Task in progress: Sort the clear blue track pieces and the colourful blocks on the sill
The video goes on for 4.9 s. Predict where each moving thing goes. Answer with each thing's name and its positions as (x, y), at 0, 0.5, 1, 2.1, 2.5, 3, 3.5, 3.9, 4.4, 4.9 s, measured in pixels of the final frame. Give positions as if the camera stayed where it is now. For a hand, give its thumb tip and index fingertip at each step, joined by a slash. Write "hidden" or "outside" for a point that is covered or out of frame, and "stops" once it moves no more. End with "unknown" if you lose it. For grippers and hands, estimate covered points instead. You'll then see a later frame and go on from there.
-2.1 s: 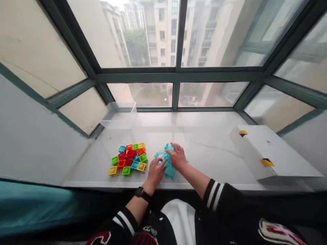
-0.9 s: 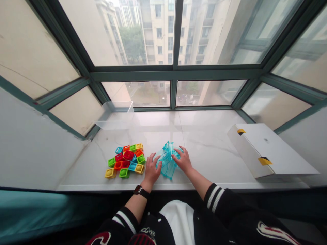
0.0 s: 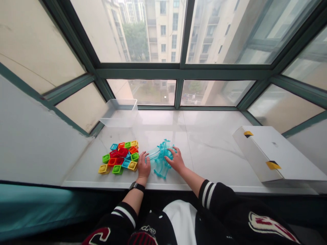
left hand: (147, 157)/(149, 155) (148, 158)/(148, 154) (146, 169)/(145, 164) (150, 170)/(150, 177) (150, 169)/(150, 176) (150, 170)/(150, 177) (150, 170)/(150, 177) (153, 162)/(152, 158) (155, 160)/(156, 154) (152, 160)/(154, 155)
right hand: (166, 157)/(168, 150) (169, 161)/(172, 148) (193, 166)/(193, 156) (206, 173)/(204, 167) (206, 172)/(204, 167) (207, 172)/(205, 167) (207, 172)/(205, 167) (207, 172)/(205, 167) (202, 165)/(201, 159) (169, 157)/(168, 150)

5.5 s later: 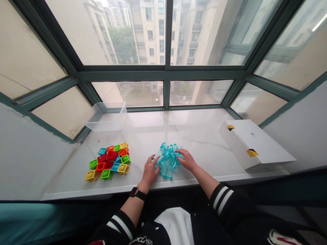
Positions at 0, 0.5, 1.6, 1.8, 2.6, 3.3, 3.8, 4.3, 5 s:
pile of clear blue track pieces: (168, 160) (168, 160) (168, 161) (168, 160) (168, 160) (163, 160) (164, 160) (160, 159) (160, 159)
straight clear blue track piece: hidden hidden hidden hidden hidden (173, 156) (176, 158) (179, 158) (189, 160)
left hand: (159, 164)/(160, 156) (158, 166)/(153, 157) (157, 166)/(154, 158) (157, 166)/(154, 158) (157, 166)/(154, 158) (152, 164)/(151, 159) (151, 164)/(150, 159) (175, 172)/(180, 165) (174, 172)/(180, 168)
right hand: (178, 157)/(174, 153) (179, 157)/(175, 152) (179, 153)/(177, 147) (179, 152)/(178, 146) (184, 150)/(185, 147) (173, 155)/(175, 150) (176, 157)/(177, 150) (176, 158)/(176, 151) (190, 158)/(188, 153)

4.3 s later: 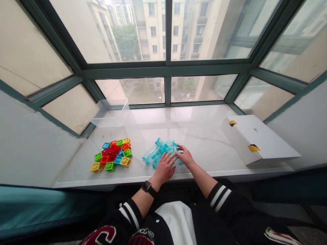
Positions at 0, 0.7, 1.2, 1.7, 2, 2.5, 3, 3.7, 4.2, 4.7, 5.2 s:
straight clear blue track piece: (178, 152) (189, 154) (190, 155) (187, 146) (190, 143) (184, 141) stops
left hand: (174, 166)/(179, 159) (174, 166)/(180, 162) (180, 167)/(186, 161) (189, 155)/(186, 153) (189, 152)/(187, 148) (191, 152)/(183, 145) stops
right hand: (175, 152)/(176, 146) (190, 153)/(188, 147) (190, 158)/(189, 149) (190, 158)/(187, 150) (192, 154)/(189, 151) (189, 148)/(184, 143) stops

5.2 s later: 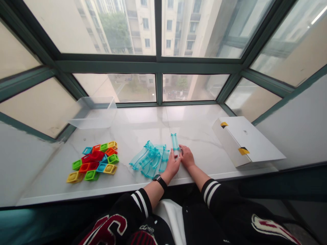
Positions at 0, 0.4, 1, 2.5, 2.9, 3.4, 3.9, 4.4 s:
curved clear blue track piece: hidden hidden hidden (139, 158) (138, 156) (141, 160) (149, 159) (158, 160)
left hand: (182, 156)/(173, 147) (175, 166)/(174, 154) (137, 168)/(136, 167) (135, 166)/(137, 162) (133, 166)/(134, 162) (133, 166)/(135, 165) (148, 165)/(148, 166) (160, 171)/(156, 168)
right hand: (182, 153)/(178, 145) (183, 153)/(179, 145) (183, 153)/(181, 145) (185, 159)/(183, 152) (185, 160)/(182, 153) (184, 160)/(181, 154) (175, 162)/(173, 153) (163, 172)/(160, 167)

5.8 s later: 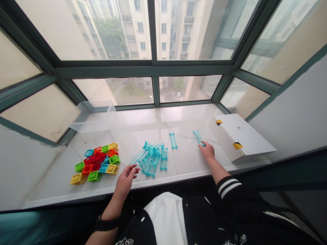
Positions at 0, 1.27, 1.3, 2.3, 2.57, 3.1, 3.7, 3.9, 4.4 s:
straight clear blue track piece: hidden hidden hidden hidden hidden (148, 157) (141, 164) (138, 167) (157, 166)
left hand: (136, 167)/(136, 166) (140, 168)/(140, 167) (140, 168)/(140, 167) (138, 166)/(135, 168) (144, 163)/(143, 158) (147, 163)/(147, 155) (139, 164)/(145, 163) (136, 164)/(144, 162) (154, 164)/(155, 159)
right hand: (200, 145)/(201, 142) (198, 145)/(198, 144) (198, 145)/(198, 144) (193, 157)/(193, 154) (182, 162)/(180, 161) (183, 163)/(181, 159) (182, 163)/(180, 160) (182, 163)/(180, 161) (165, 171)/(161, 161)

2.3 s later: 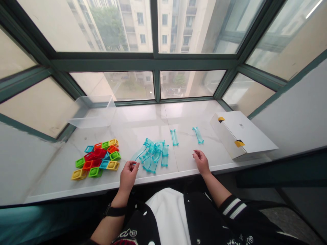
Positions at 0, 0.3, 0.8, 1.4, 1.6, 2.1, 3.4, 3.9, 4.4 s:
straight clear blue track piece: hidden hidden (149, 153) (143, 160) (140, 163) (159, 163) (174, 137) stops
left hand: (139, 163)/(136, 164) (145, 160)/(144, 155) (148, 160)/(148, 152) (140, 161)/(146, 160) (137, 161)/(145, 159) (155, 161)/(156, 156) (178, 149)/(176, 143) stops
right hand: (194, 154)/(194, 151) (183, 159)/(181, 158) (184, 160)/(181, 156) (183, 160)/(181, 157) (183, 160)/(181, 158) (166, 168)/(162, 158) (181, 144)/(178, 143) stops

